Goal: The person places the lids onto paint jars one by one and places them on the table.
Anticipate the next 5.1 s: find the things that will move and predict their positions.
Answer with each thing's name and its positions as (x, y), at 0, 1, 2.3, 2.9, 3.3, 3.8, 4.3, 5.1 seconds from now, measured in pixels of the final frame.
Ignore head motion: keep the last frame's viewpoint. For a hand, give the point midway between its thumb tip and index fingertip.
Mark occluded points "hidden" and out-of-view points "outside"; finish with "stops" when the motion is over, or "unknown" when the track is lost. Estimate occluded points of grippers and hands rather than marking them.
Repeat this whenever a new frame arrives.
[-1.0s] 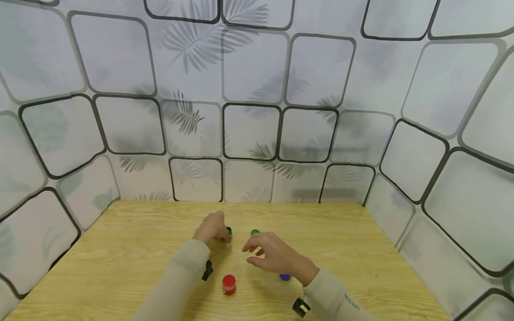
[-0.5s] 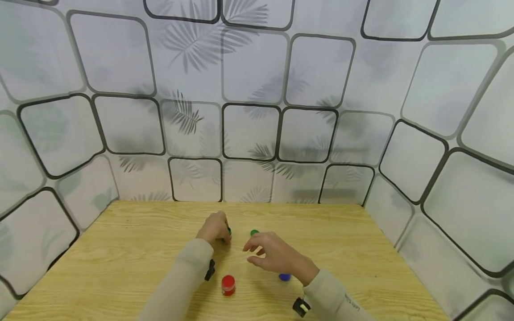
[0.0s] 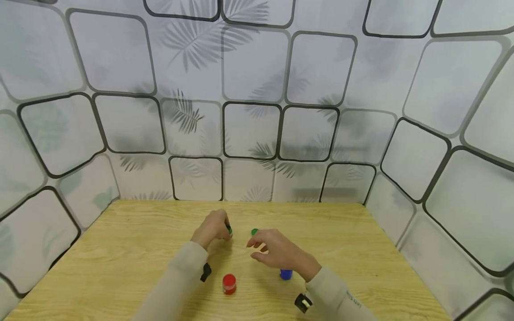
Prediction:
green paint jar: (229, 231) (218, 247) (219, 251) (219, 250) (221, 250) (224, 253) (227, 258) (229, 264)
green jar lid: (255, 232) (255, 232) (254, 233) (256, 234) (250, 231) (241, 242) (234, 252) (236, 260)
left hand: (229, 234) (220, 252) (222, 257) (222, 256) (224, 256) (227, 260) (231, 265) (235, 271)
right hand: (249, 252) (254, 235) (251, 236) (254, 237) (248, 234) (237, 246) (232, 255) (235, 262)

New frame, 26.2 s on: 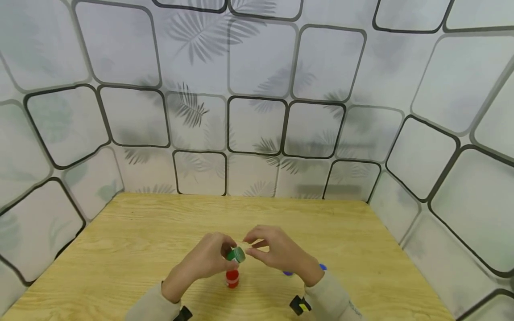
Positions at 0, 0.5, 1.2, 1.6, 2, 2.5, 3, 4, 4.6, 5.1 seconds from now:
green paint jar: (233, 255) (237, 237) (242, 234) (242, 234) (241, 235) stops
green jar lid: (239, 254) (241, 236) (242, 228) (242, 231) stops
blue paint jar: (288, 272) (288, 272) (288, 272) (288, 272) (288, 272) (288, 272) (288, 272) (288, 272) (291, 265) (286, 258)
left hand: (239, 259) (241, 243) (240, 234) (238, 235) (238, 236) (251, 228) (282, 249) (285, 266) (289, 269) (284, 262)
right hand: (244, 248) (253, 239) (257, 237) (261, 235) (264, 239) (269, 240) (282, 235) (303, 241) (303, 244) (306, 252)

